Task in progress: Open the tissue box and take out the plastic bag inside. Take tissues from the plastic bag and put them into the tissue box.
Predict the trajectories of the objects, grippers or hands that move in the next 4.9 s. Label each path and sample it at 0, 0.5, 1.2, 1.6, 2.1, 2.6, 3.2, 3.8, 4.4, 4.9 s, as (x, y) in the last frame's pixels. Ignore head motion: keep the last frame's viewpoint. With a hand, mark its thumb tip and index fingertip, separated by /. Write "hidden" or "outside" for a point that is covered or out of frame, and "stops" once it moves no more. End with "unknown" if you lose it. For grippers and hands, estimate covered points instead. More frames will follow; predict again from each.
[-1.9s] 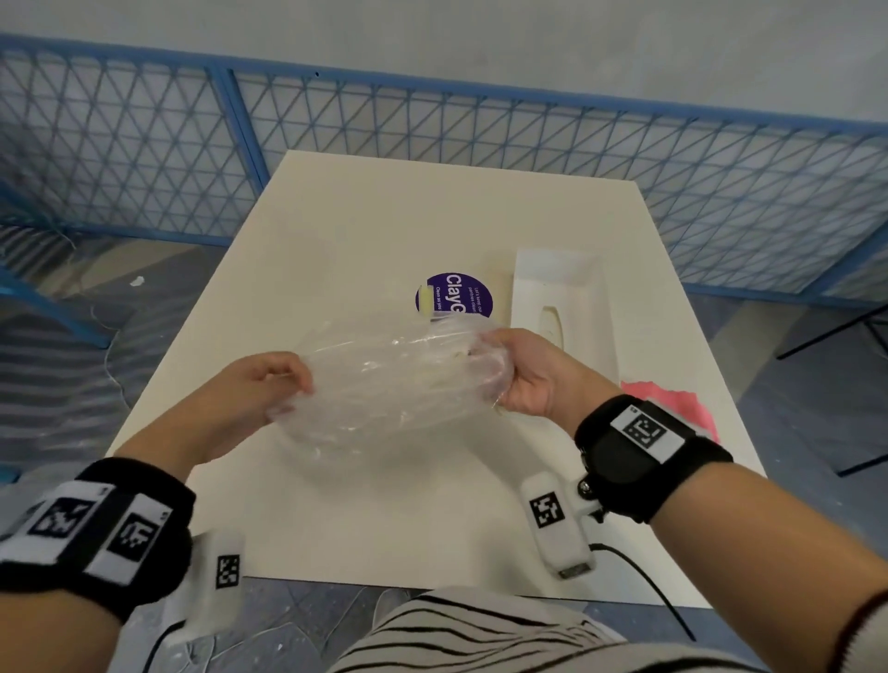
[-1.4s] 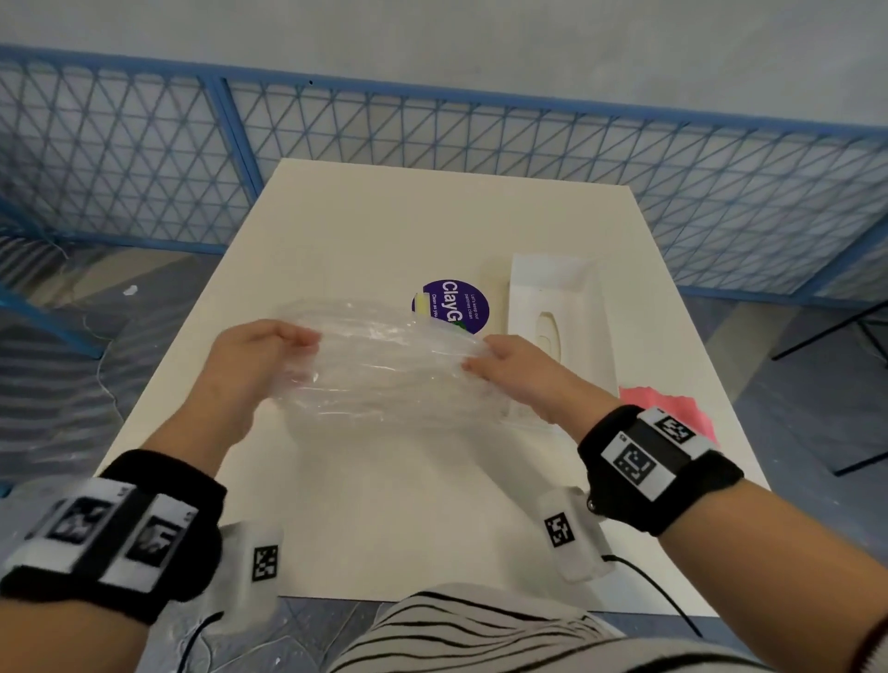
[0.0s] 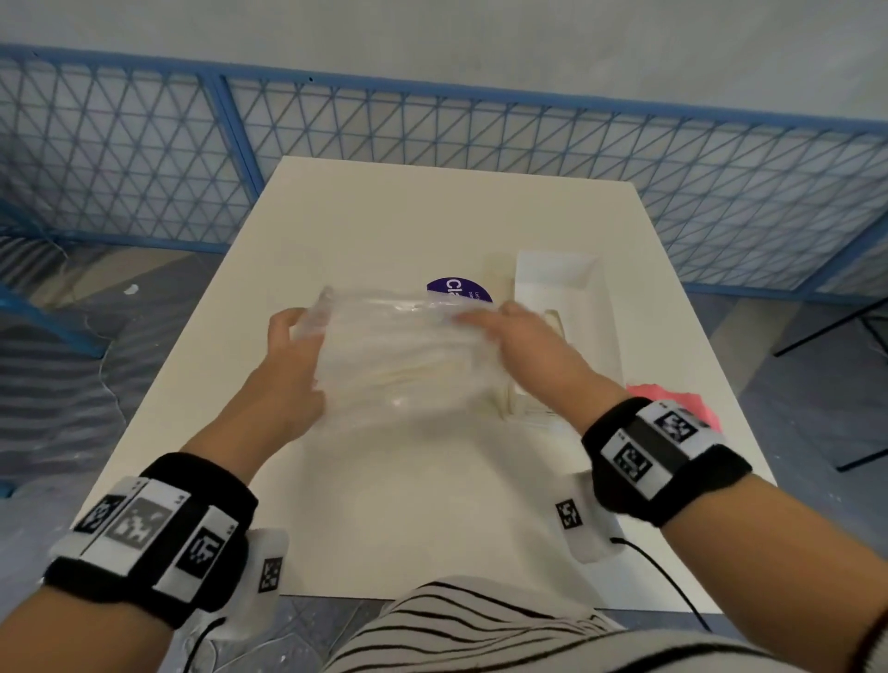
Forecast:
clear plastic bag: (402, 357) (401, 375) (404, 372) (398, 369) (400, 358) (368, 338) (337, 375) stops
stack of white tissues: hidden hidden (369, 388) (373, 389) (373, 383) (348, 397) (446, 319) (484, 345) (512, 340) (513, 337)
left hand: (320, 389)/(331, 299) (300, 414)/(331, 334) (336, 431)/(336, 324) (328, 435)/(334, 353) (336, 420)/(354, 341) (316, 404)/(309, 360) (311, 274)/(342, 297) (455, 273)/(496, 293) (525, 294)/(467, 257) (504, 297)/(470, 266)
right hand: (501, 336)/(449, 318) (508, 372)/(457, 328) (404, 406)/(385, 359) (394, 361)/(393, 364) (378, 359)/(376, 369) (400, 362)/(361, 343) (481, 296)/(450, 292) (512, 296)/(531, 240) (519, 280)/(482, 290) (538, 280)/(518, 287)

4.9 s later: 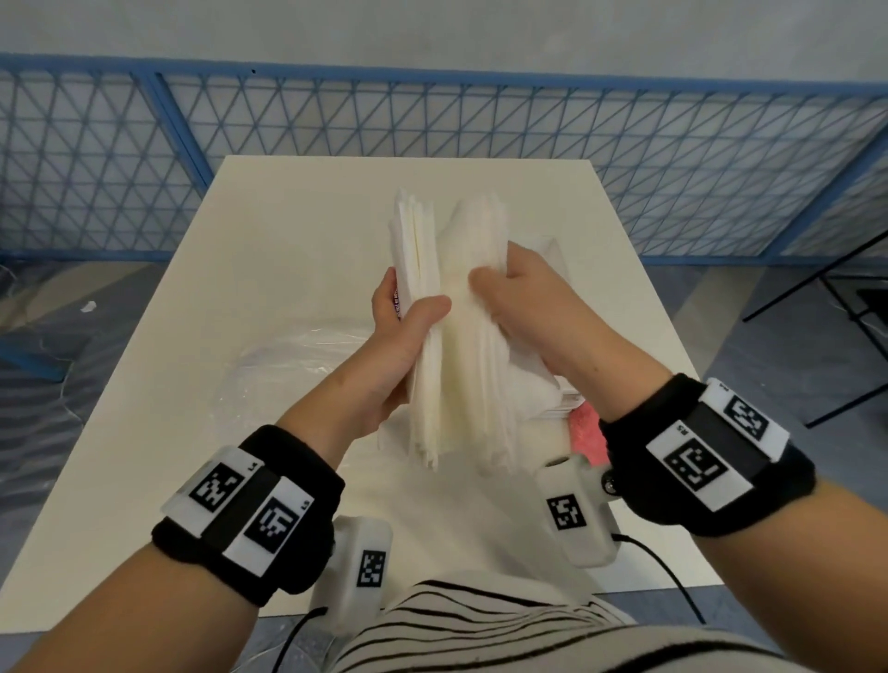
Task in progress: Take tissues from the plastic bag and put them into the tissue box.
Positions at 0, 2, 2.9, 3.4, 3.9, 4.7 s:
stack of white tissues: (455, 333) (452, 326) (545, 248) (562, 294) (538, 291) (518, 319)
left hand: (442, 293)/(409, 262) (427, 271)/(461, 278) (434, 256)/(500, 290) (528, 318)/(503, 227) (500, 359)/(491, 335) (502, 388)/(491, 369)
right hand: (474, 273)/(457, 281) (475, 291)/(475, 227) (571, 274)/(567, 233) (630, 258)/(579, 274) (569, 290)/(538, 224) (534, 329)/(541, 280)

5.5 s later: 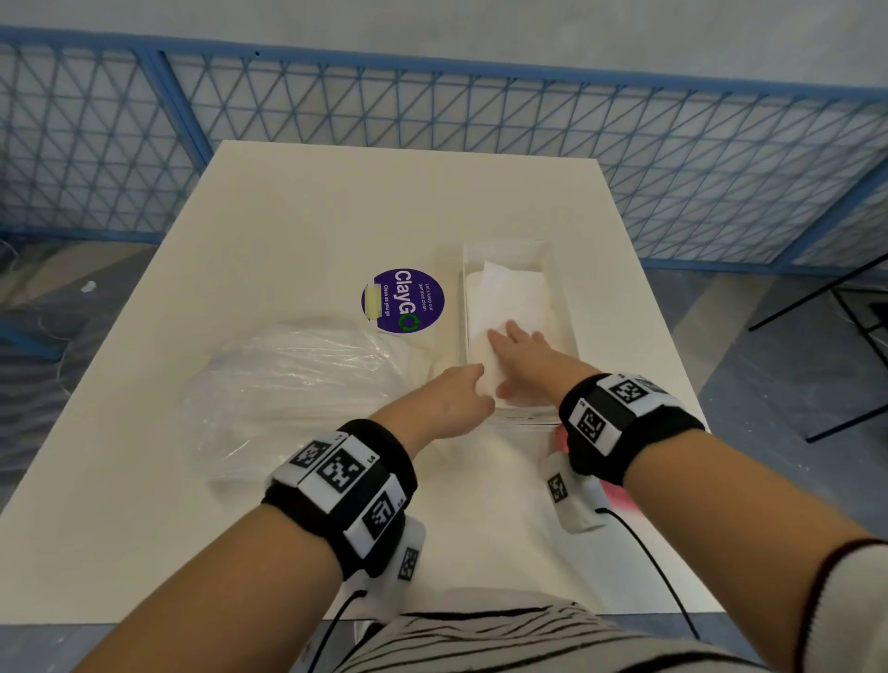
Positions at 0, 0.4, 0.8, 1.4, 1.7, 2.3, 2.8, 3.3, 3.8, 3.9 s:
clear plastic bag: (298, 395) (307, 402) (298, 395) (286, 393) (300, 375) (233, 391) (279, 351) (288, 387) stops
stack of white tissues: (305, 409) (305, 409) (305, 409) (287, 401) (262, 394) (281, 272) (405, 331) (447, 329) (492, 344) (505, 342)
left hand: (491, 397)/(483, 363) (262, 426)/(257, 321) (229, 390)/(211, 342) (225, 415)/(246, 386) (195, 425)/(202, 360) (200, 407)/(195, 369) (284, 330)/(260, 373) (290, 289)/(300, 321) (484, 250)/(471, 246) (496, 278)/(482, 246)
right hand: (503, 393)/(492, 329) (377, 370)/(354, 372) (347, 413)/(328, 386) (312, 381)/(331, 362) (324, 376)/(301, 349) (319, 354)/(295, 318) (439, 341)/(411, 297) (480, 327)/(462, 303) (501, 295)/(503, 283) (515, 304)/(508, 291)

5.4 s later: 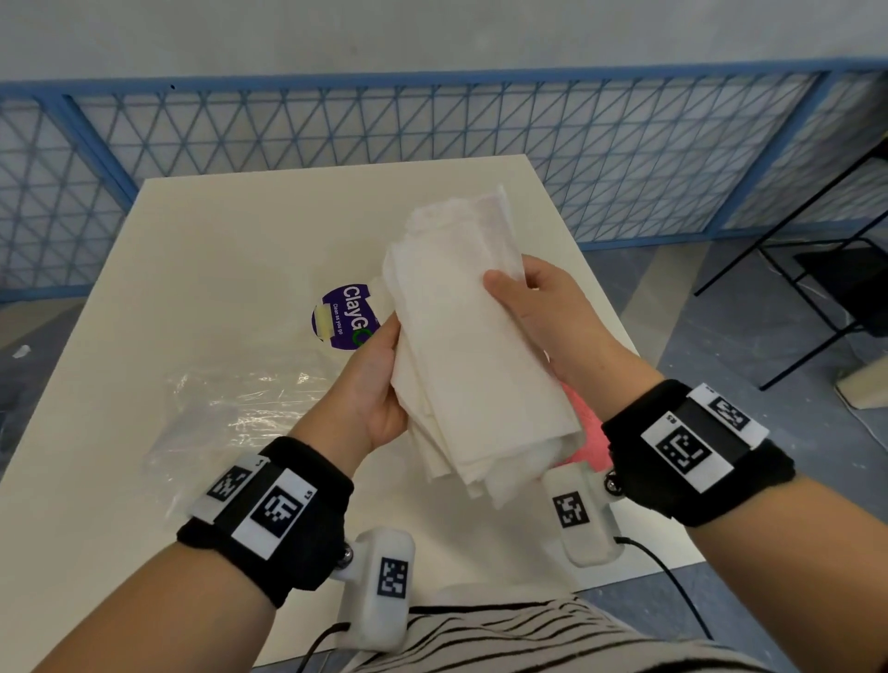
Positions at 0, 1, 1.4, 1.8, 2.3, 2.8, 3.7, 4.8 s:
stack of white tissues: (475, 347) (457, 360) (453, 342) (457, 314) (448, 348) (446, 343) (466, 308) (468, 336)
left hand: (427, 304)/(463, 312) (423, 307)/(454, 307) (404, 312)/(439, 312) (402, 321)/(434, 319) (389, 300)/(423, 299) (395, 294)/(400, 287) (435, 268)/(438, 261) (447, 348)/(426, 323)
right hand: (488, 268)/(479, 278) (443, 332)/(465, 304) (444, 327)/(445, 300) (461, 293)/(474, 233) (449, 338)/(489, 298) (457, 341)/(469, 316) (467, 280)/(491, 263) (486, 296)/(492, 269)

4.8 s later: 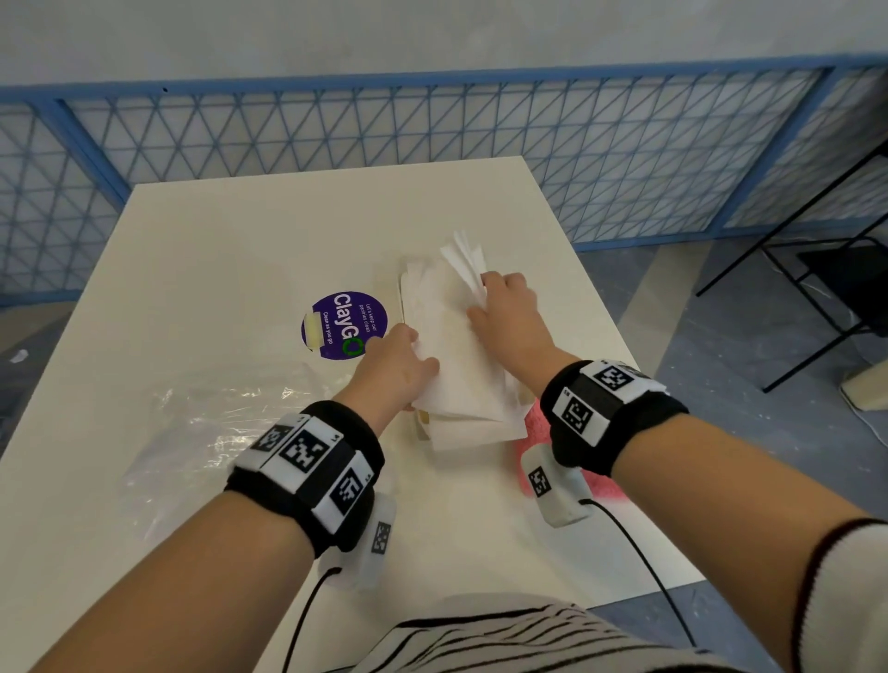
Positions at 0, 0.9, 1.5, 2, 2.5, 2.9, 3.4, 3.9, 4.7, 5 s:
stack of white tissues: (458, 347) (452, 372) (444, 418) (437, 414) (440, 405) (447, 421) (441, 402) (436, 398) (432, 389) (432, 389)
white tissue box: (455, 358) (452, 376) (439, 424) stops
single white tissue sheet: (475, 432) (468, 462) (470, 524) (463, 524) (468, 488) (480, 537) (501, 548) (495, 496) (540, 488) (469, 397)
left hand: (435, 361)/(416, 334) (419, 405)/(394, 369) (423, 436)/(394, 386) (434, 424)/(419, 396) (450, 434)/(454, 376) (453, 385)/(434, 343) (481, 515)/(495, 434) (445, 461)/(478, 406) (437, 428)/(456, 401) (428, 462)/(435, 426)
right hand: (476, 307)/(482, 278) (510, 385)/(501, 354) (505, 454)/(494, 397) (516, 585)/(482, 504) (485, 474)/(489, 482) (499, 512)/(488, 510) (554, 529)/(535, 536) (532, 517)/(508, 499) (547, 392)/(525, 383) (481, 337)/(480, 339)

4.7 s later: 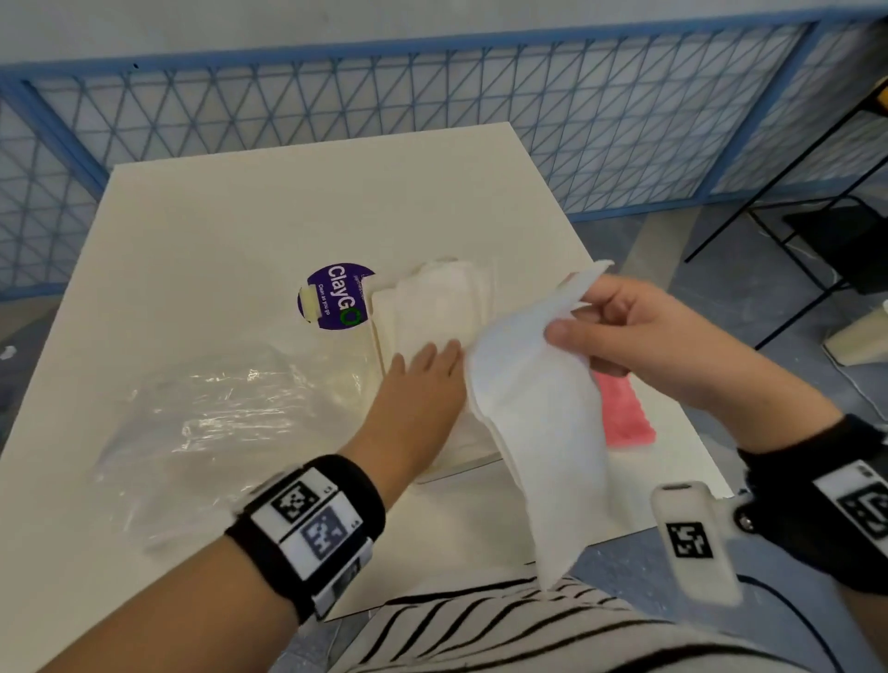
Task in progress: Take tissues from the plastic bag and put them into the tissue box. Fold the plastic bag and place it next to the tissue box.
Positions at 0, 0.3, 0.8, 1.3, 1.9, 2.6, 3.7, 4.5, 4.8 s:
clear plastic bag: (229, 430) (229, 430) (229, 430) (229, 430) (229, 430) (229, 430) (252, 368) (323, 262) (333, 227)
stack of white tissues: (433, 347) (433, 347) (433, 347) (440, 371) (439, 367) (418, 392) stops
single white tissue sheet: (544, 416) (466, 352) (436, 345) (438, 353) (437, 350) (426, 364) stops
left hand: (440, 383)/(456, 358) (432, 418)/(436, 385) (469, 413)/(411, 426) (441, 426)/(427, 321) (439, 435)/(425, 333) (417, 369)/(388, 312) (215, 359)/(253, 338) (279, 321)/(274, 325) (159, 272)/(169, 265)
right hand: (547, 330)/(526, 321) (478, 293)/(477, 296) (442, 301)/(456, 263) (467, 420)/(439, 309) (443, 389)/(440, 287) (449, 353)/(448, 284) (334, 326)/(354, 255) (414, 264)/(405, 268) (531, 191)/(525, 198)

